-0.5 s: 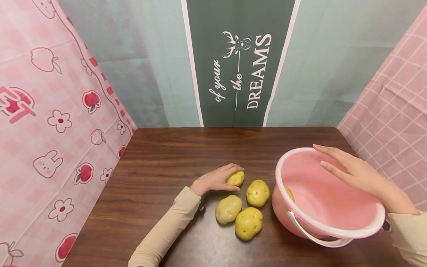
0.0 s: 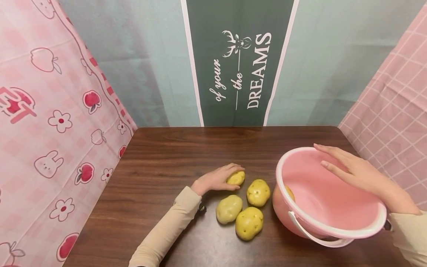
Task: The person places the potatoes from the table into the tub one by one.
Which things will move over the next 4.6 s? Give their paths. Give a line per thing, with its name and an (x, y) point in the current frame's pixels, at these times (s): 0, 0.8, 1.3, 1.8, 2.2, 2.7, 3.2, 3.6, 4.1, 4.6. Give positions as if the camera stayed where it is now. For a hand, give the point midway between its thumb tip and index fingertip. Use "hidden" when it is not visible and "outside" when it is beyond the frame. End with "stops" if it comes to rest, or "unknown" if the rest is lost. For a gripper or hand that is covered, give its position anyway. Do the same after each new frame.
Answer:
small oval yellow potato: (234, 179) (235, 177) (237, 174) (239, 171) (241, 170) (245, 168) (247, 167) (251, 167) (253, 165) (254, 165)
left hand: (247, 180) (247, 179) (248, 176) (250, 173) (252, 172) (257, 170) (260, 169) (263, 169) (265, 167) (266, 166)

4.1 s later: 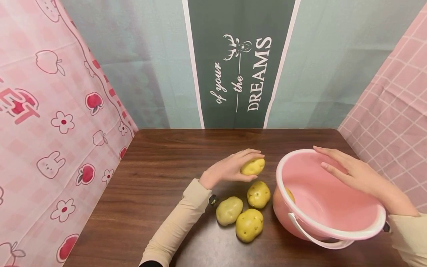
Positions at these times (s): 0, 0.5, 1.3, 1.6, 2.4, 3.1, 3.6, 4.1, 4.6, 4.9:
small oval yellow potato: (253, 167) (254, 166) (256, 164) (257, 163) (261, 161) (265, 159) (269, 160) (274, 160) (277, 160) (280, 160)
left hand: (265, 168) (266, 168) (269, 165) (270, 165) (275, 163) (278, 161) (284, 162) (289, 162) (292, 163) (294, 163)

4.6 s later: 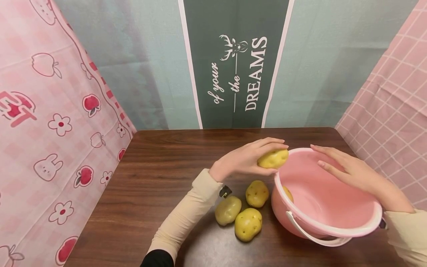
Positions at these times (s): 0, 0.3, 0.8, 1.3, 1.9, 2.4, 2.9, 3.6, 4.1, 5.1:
small oval yellow potato: (274, 159) (276, 159) (279, 159) (282, 160) (285, 161) (290, 162) (295, 162) (299, 165) (307, 188) (311, 216)
left hand: (288, 162) (291, 162) (294, 162) (297, 162) (301, 163) (307, 164) (311, 165) (317, 168) (312, 165) (284, 166)

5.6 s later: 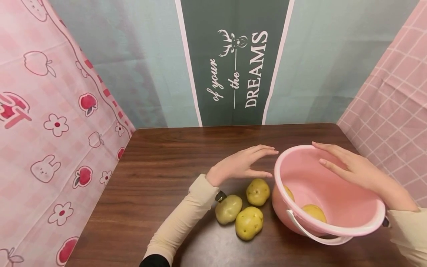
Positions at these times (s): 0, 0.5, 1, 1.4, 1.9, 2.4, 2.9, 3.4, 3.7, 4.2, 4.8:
left hand: (280, 166) (275, 169) (274, 174) (273, 178) (272, 180) (269, 184) (269, 188) (270, 193) (270, 194) (270, 197) (269, 198)

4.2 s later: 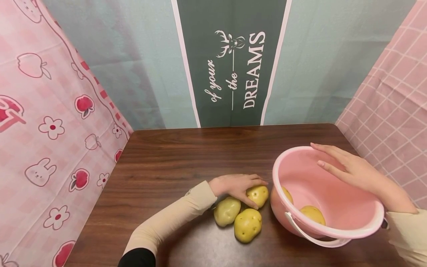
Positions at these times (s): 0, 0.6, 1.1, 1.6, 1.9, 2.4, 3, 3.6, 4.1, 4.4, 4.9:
round yellow potato: (257, 195) (257, 196) (256, 194) (256, 193) (256, 191) (256, 189) (257, 187) (258, 185) (258, 181) (258, 179) (259, 174)
left hand: (268, 198) (267, 199) (267, 197) (267, 196) (267, 195) (267, 193) (267, 191) (268, 187) (269, 184) (269, 181) (269, 177)

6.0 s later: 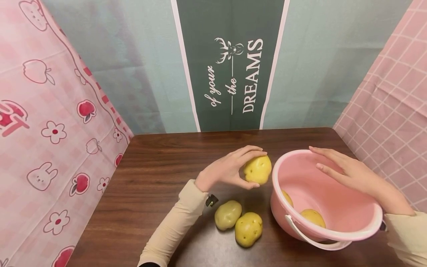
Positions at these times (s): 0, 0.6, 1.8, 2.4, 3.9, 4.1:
round yellow potato: (258, 169) (260, 167) (276, 165) (283, 168) (292, 170) (293, 170)
left hand: (268, 172) (271, 170) (287, 168) (294, 170) (303, 174) (305, 174)

